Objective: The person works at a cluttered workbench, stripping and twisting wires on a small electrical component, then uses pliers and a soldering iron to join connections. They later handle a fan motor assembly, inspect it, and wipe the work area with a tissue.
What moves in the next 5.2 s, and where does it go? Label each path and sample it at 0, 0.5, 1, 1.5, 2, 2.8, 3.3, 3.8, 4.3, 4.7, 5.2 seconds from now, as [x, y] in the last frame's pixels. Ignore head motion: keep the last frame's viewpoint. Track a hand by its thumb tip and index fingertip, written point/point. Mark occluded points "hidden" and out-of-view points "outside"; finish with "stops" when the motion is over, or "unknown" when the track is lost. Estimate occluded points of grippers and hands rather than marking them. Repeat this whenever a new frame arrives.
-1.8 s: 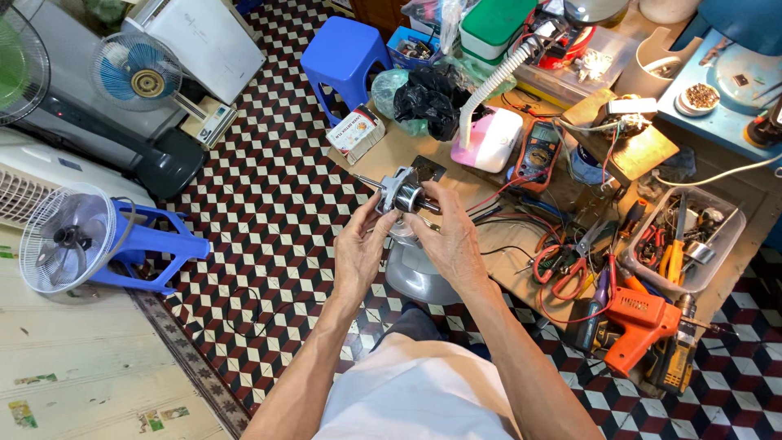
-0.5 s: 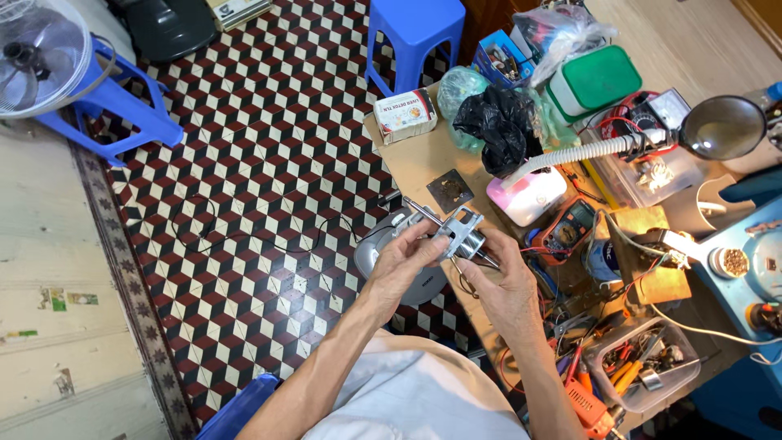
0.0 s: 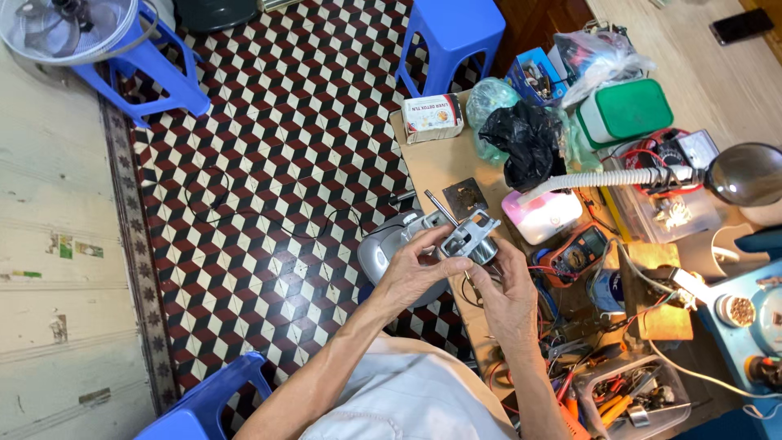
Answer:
metal rotor with shaft: [481, 249] [481, 248] [479, 248] [470, 244] [451, 238] [459, 249] [461, 254] [473, 272] [523, 318] [576, 371] outside
metal fan motor housing on stand: [468, 235] [467, 233] [467, 234] [461, 230] [452, 221] [451, 223] [452, 226] [451, 225] [457, 235] [489, 292] [489, 292]
left hand: [463, 266]/[454, 229] [464, 267]/[453, 231] [460, 267]/[450, 233] [453, 255]/[441, 224] [428, 236]/[427, 216] [426, 233]/[422, 210] [424, 233]/[421, 212] [424, 235]/[421, 212] [422, 240]/[423, 216] [475, 365]/[478, 341] outside/[627, 437]
right hand: [473, 269]/[492, 241] [475, 269]/[494, 237] [471, 267]/[490, 237] [455, 263]/[483, 232] [435, 254]/[462, 232] [442, 262]/[467, 240] [448, 265]/[467, 245] [461, 284]/[478, 264] [525, 329]/[524, 305] [581, 384]/[579, 358] outside

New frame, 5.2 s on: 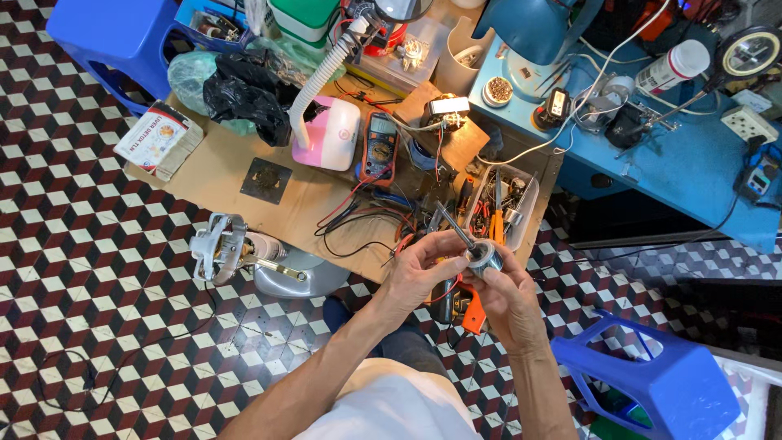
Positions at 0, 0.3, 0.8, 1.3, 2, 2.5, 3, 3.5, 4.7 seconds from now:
metal rotor with shaft: [481, 255] [464, 244] [464, 245] [468, 255] [468, 252] [515, 267] [524, 288] [499, 336] [475, 255]
left hand: [459, 261]/[465, 236] [432, 224]/[441, 212] [434, 220]/[445, 221] [440, 226]/[451, 230] [440, 218]/[453, 217] [430, 221]/[443, 221] [480, 200]/[477, 206] [470, 168]/[459, 168] [452, 237]/[453, 236]
right hand: [488, 271]/[479, 243] [473, 256]/[463, 231] [471, 249]/[463, 238] [485, 245]/[464, 251] [483, 248]/[472, 250] [527, 269]/[518, 264] [538, 289]/[525, 282] [515, 344]/[504, 331] [483, 260]/[479, 251]

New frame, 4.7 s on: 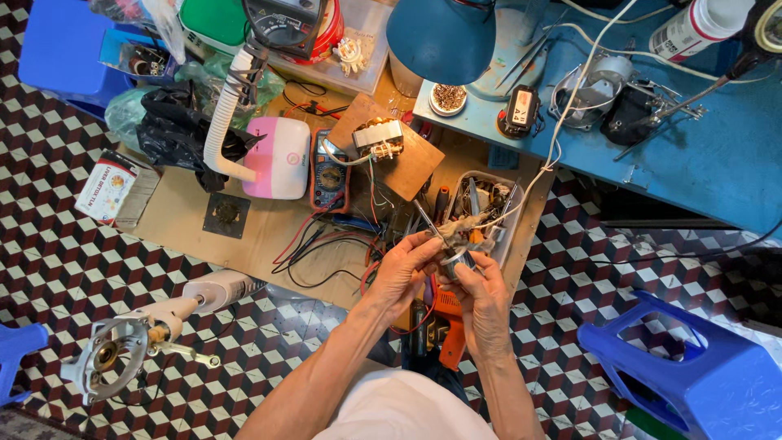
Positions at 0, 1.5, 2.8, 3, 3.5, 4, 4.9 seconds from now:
metal rotor with shaft: [456, 260] [441, 266] [446, 253] [440, 259] [481, 253] [491, 240] [489, 235]
dirty brown rag: [452, 232] [449, 233] [443, 230] [445, 226] [404, 236] [437, 196] [437, 196]
left hand: [431, 241]/[433, 237] [436, 242]/[448, 239] [424, 237]/[439, 234] [427, 241]/[440, 239] [387, 239]/[387, 239] [448, 239]/[444, 214] [436, 270]/[438, 261]
right hand: [462, 268]/[462, 254] [444, 274]/[462, 250] [470, 251]/[461, 241] [461, 258]/[456, 246] [480, 251]/[490, 246] [477, 237]/[491, 235] [476, 245]/[490, 236]

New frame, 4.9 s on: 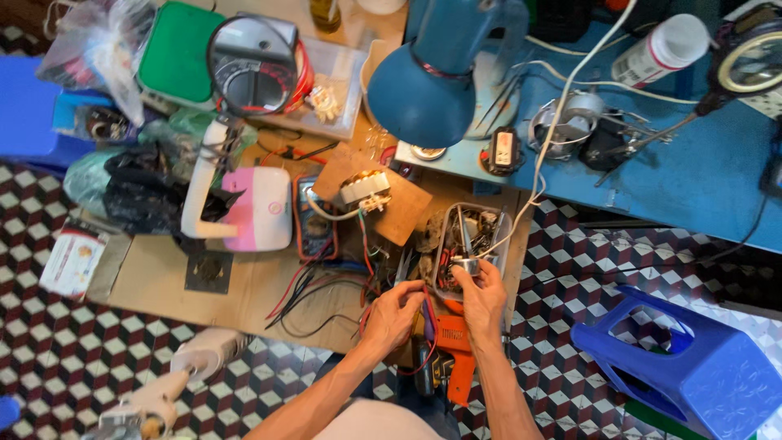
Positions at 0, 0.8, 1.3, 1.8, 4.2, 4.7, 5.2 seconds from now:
metal rotor with shaft: [469, 265] [296, 303] [272, 322] [272, 322] hidden hidden hidden
left hand: [421, 295]/[422, 284] [304, 422]/[311, 409] [283, 373]/[285, 365] [148, 348]/[148, 310] outside outside outside
right hand: [457, 266]/[469, 255] [324, 287]/[318, 259] [334, 285]/[335, 266] [189, 358]/[179, 323] [180, 147]/[196, 164] [105, 4]/[151, 14] outside

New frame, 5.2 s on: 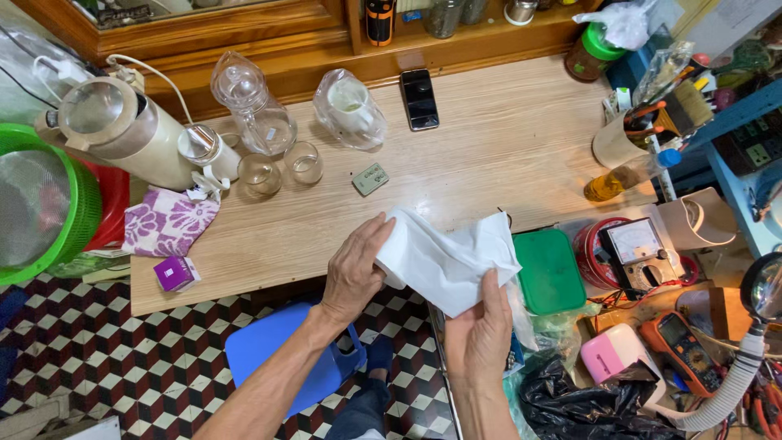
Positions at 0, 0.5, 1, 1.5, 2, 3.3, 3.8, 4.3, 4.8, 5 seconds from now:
white toilet paper roll: [398, 244] [421, 230] [462, 219] [508, 327] [482, 239] [522, 222] stops
long white tissue piece: [470, 259] [425, 287] [483, 424] [502, 306] [538, 348] outside outside outside outside outside
left hand: [381, 260]/[391, 222] [388, 232]/[419, 206] [446, 209]/[459, 189] [464, 305]/[488, 304] [444, 222]/[470, 187] outside outside outside outside outside
right hand: [493, 279]/[485, 259] [432, 281]/[432, 281] [494, 409]/[487, 388] [508, 299]/[522, 275] [578, 324]/[561, 317] outside outside outside outside outside

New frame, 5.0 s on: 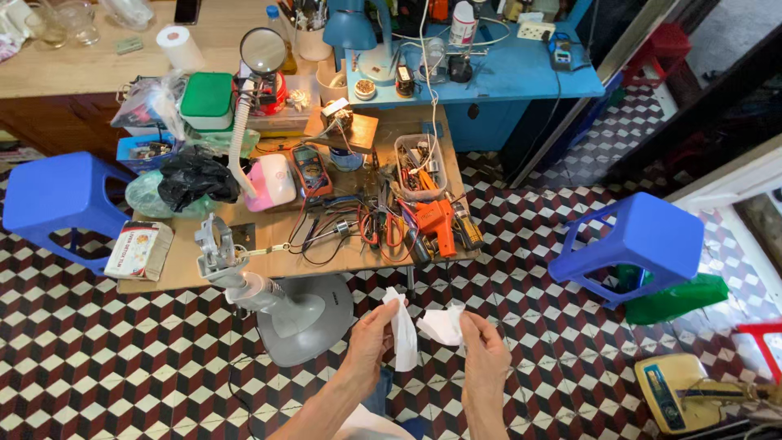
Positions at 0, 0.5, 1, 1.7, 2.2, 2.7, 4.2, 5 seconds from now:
long white tissue piece: [402, 330] [377, 268] [366, 257] [387, 236] [382, 247] [379, 243] [357, 268] [336, 272]
crumpled white tissue piece: [442, 324] [425, 219] [404, 151] [410, 161] stops
left hand: [392, 307]/[405, 310] [360, 254]/[377, 255] [354, 247]/[364, 247] [370, 230]/[380, 232] [367, 241]/[374, 244] [362, 232]/[368, 234] [332, 266]/[336, 267] [309, 270]/[313, 275]
right hand: [467, 321]/[463, 316] [429, 221]/[436, 219] [399, 148]/[404, 144] [391, 228]/[383, 235] [385, 246]/[386, 246] [380, 243]/[383, 240] [402, 175]/[400, 176] [373, 236]/[370, 245]

